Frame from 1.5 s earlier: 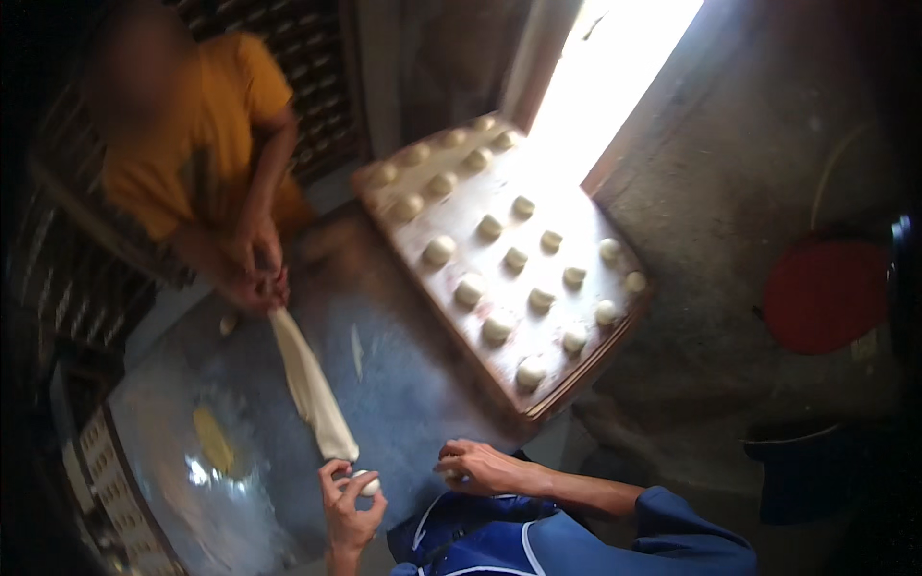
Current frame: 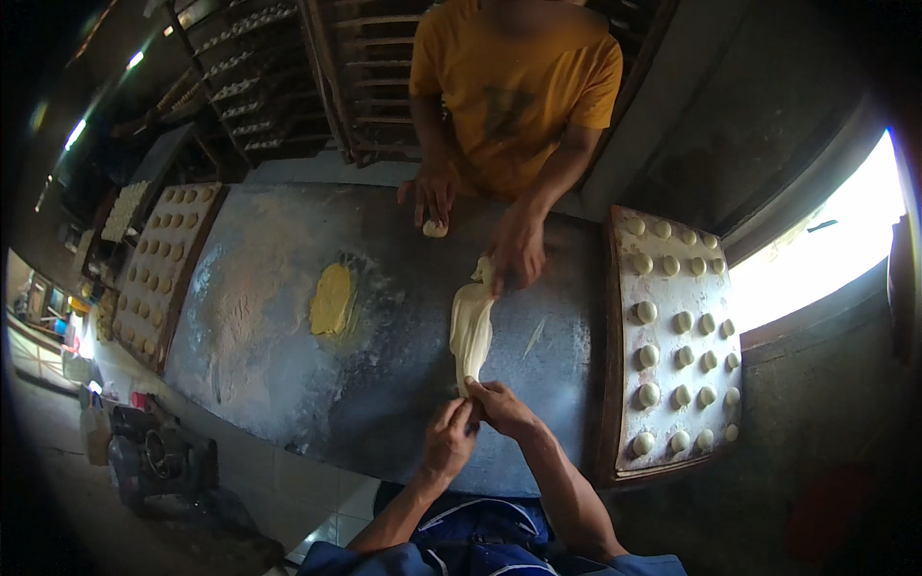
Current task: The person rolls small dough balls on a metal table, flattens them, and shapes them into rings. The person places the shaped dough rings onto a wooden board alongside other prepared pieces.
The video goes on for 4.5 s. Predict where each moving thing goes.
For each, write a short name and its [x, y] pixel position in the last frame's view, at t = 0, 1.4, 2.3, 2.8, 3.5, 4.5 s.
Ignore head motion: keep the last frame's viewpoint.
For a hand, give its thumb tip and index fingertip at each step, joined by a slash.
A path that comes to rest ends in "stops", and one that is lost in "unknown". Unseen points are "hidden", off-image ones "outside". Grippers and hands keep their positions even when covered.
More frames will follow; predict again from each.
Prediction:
small dough ball: hidden [392, 457] [403, 400] [389, 425] [391, 432] [402, 438]
small dough ball: hidden [514, 467] [526, 460] [532, 456] [512, 448] [525, 471]
left hand: [479, 420]/[472, 406] [402, 456]/[402, 440] [409, 404]/[397, 403] [404, 416]/[394, 409] [402, 429]/[395, 428] [414, 437]/[408, 425]
right hand: [474, 381]/[463, 399] [499, 462]/[502, 433] [492, 425]/[513, 413] [515, 441]/[532, 428] [508, 442]/[520, 442] [518, 478]/[518, 465]

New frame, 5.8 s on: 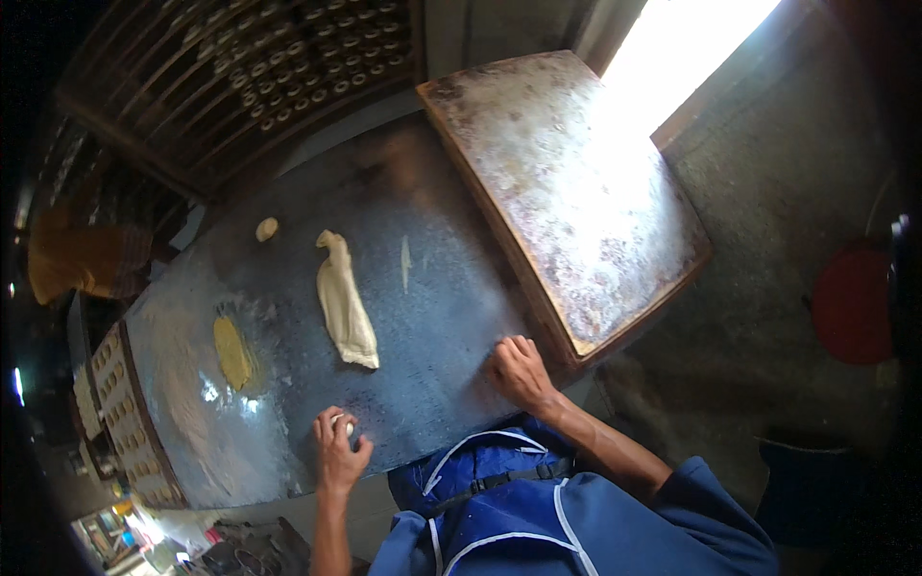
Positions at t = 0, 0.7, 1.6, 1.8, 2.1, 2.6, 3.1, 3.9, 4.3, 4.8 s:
small dough ball: [343, 426] [571, 264] stops
small dough ball: [503, 366] [604, 312] stops
small dough ball: hidden hidden hidden hidden hidden [404, 400] [332, 391] [369, 409] [354, 420] [345, 401]
small dough ball: hidden hidden hidden hidden [403, 435] [326, 371] hidden hidden [478, 379] [488, 362]
left hand: [357, 434]/[353, 424] [572, 302]/[562, 250] [354, 369]/[361, 367] [359, 319]/[382, 328] [385, 308]/[386, 321] [403, 404]/[399, 412] [342, 380]/[318, 376] [370, 393]/[357, 398] [356, 399]/[347, 402] [349, 395]/[341, 399]
right hand: [489, 375]/[494, 368] [574, 334]/[621, 287] [358, 338]/[369, 357] [373, 349]/[392, 355] [390, 431]/[391, 420] [321, 371]/[324, 366] [428, 366]/[434, 329] [436, 385]/[443, 362] [461, 375]/[468, 360] [441, 368]/[447, 356]

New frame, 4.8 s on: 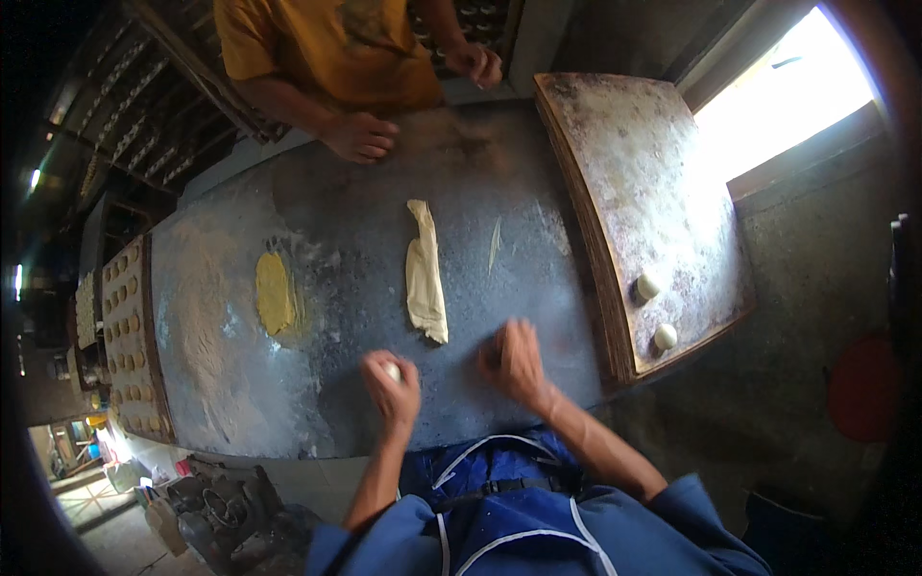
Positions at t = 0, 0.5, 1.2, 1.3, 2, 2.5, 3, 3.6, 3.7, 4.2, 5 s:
small dough ball: [390, 372] [371, 391] [398, 402] [439, 412] [381, 393] [403, 372] [364, 385] [543, 340] [672, 289] [689, 279] [689, 279]
small dough ball: [545, 360] [558, 345] [547, 373] [530, 391] [543, 369] [553, 356] [561, 343] [594, 380] [684, 354] [701, 323] [701, 323]
left hand: [396, 365]/[388, 368] [385, 396]/[368, 377] [412, 408]/[411, 389] [442, 410]/[440, 394] [388, 376]/[373, 375] [408, 369]/[400, 370] [382, 380]/[374, 381] [533, 362]/[563, 337] [653, 308]/[691, 265] [666, 317]/[670, 292] [337, 351]/[343, 332]
right hand: [496, 357]/[507, 346] [544, 341]/[551, 341] [543, 391]/[542, 362] [522, 406]/[516, 381] [531, 370]/[537, 349] [499, 362]/[515, 345] [546, 345]/[554, 340] [589, 383]/[600, 360] [672, 357]/[697, 334] [643, 338]/[695, 276] [480, 378]/[443, 356]

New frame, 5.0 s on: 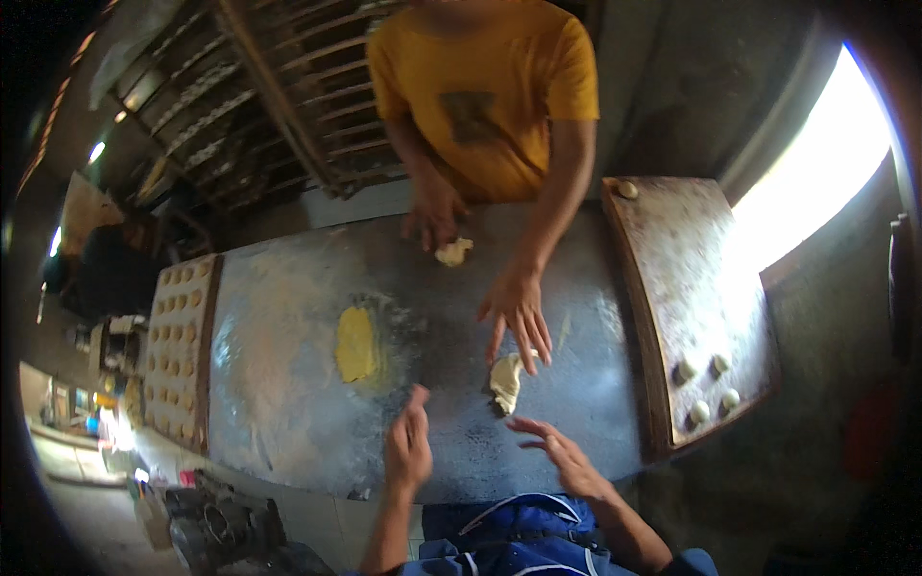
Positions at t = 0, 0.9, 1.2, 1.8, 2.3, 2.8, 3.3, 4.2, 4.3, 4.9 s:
long strip of dough: [506, 382] [497, 387] [536, 426] [568, 462] hidden hidden hidden hidden hidden hidden
small dough ball: hidden hidden hidden hidden [509, 447] [500, 450] [456, 422] [441, 454] [448, 459] [515, 464]
small dough ball: hidden hidden hidden hidden [588, 480] hidden hidden hidden hidden [542, 456]
left hand: [420, 408]/[422, 392] [505, 395]/[495, 373] [536, 428]/[531, 428] [574, 464]/[555, 460] [520, 455]/[511, 456] [507, 444]/[491, 437] [471, 425]/[463, 420] [451, 447]/[442, 446] [459, 449]/[448, 448] [519, 463]/[514, 450]
right hand: [552, 439]/[516, 421] [513, 387]/[499, 370] [549, 434]/[542, 414] [570, 463]/[577, 422] [597, 489]/[576, 491] [542, 462]/[557, 443] [557, 425]/[572, 404] [580, 434]/[585, 428] [573, 435]/[578, 429] [538, 464]/[532, 448]

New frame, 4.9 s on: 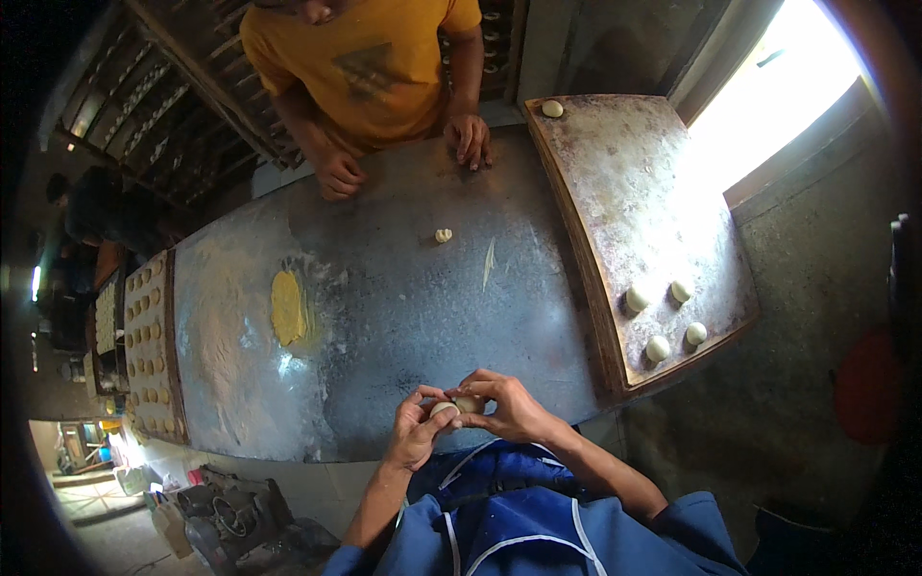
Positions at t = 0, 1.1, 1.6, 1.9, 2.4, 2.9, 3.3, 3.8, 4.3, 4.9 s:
small dough ball: [637, 298] [637, 298] [637, 298] [637, 298] [637, 298] [637, 298] [627, 305] [569, 348] [498, 391] [424, 383]
small dough ball: [444, 413] [410, 382] [370, 402] [362, 410] [440, 381] [714, 284] stops
small dough ball: [468, 403] hidden [546, 365] [591, 358] [667, 342] [735, 324] [733, 319] [714, 320] [533, 386] hidden
left hand: [445, 412]/[442, 398] [422, 376]/[407, 376] [378, 388]/[369, 386] [369, 395]/[362, 394] [450, 388]/[467, 372] [701, 308]/[725, 263] [628, 312]/[637, 281] [565, 330]/[575, 325] [514, 389]/[511, 384] [436, 378]/[419, 377]
right hand: [463, 412]/[458, 395] [486, 388]/[502, 355] [519, 367]/[534, 353] [534, 362]/[540, 353] [545, 402]/[542, 382] [714, 339]/[770, 337] [712, 326]/[746, 308] [715, 317]/[726, 305] [522, 399]/[519, 382] [487, 383]/[498, 365]

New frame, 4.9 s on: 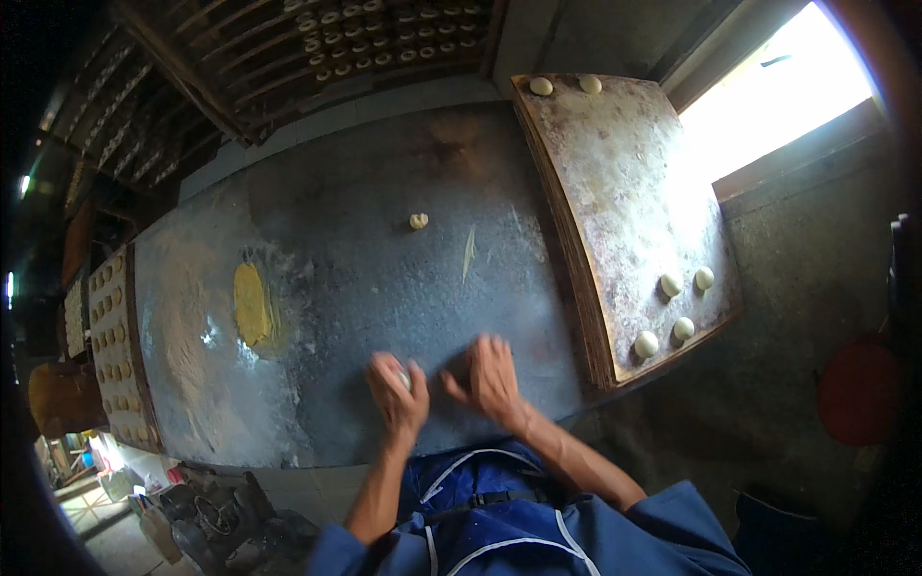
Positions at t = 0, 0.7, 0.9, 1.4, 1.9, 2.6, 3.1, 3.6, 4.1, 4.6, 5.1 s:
small dough ball: [402, 379] [403, 408] [362, 373] [345, 407] [452, 367] [573, 322] [646, 291] [633, 283] stops
small dough ball: [671, 284] [671, 284] [671, 284] [671, 284] [671, 284] [665, 285] [666, 284] [663, 268] [512, 387] [500, 373] [511, 370]
small dough ball: hidden hidden hidden hidden [538, 393] [646, 349] [709, 317] stops
left hand: [415, 373]/[396, 372] [397, 390]/[394, 391] [373, 368]/[366, 368] [359, 392]/[350, 392] [442, 388]/[463, 366] [658, 295]/[676, 260] [645, 302]/[660, 256] [623, 308]/[634, 254] [360, 380]/[329, 364] [375, 390]/[350, 376] [369, 389]/[348, 374]
right hand: [469, 376]/[479, 357] [492, 389]/[503, 378] [478, 366]/[488, 357] [512, 362]/[516, 355] [540, 403]/[543, 384] [694, 285]/[714, 259] [662, 294]/[677, 258] [655, 280]/[672, 233] [502, 380]/[522, 356] [489, 376]/[502, 359] [516, 366]/[523, 364]

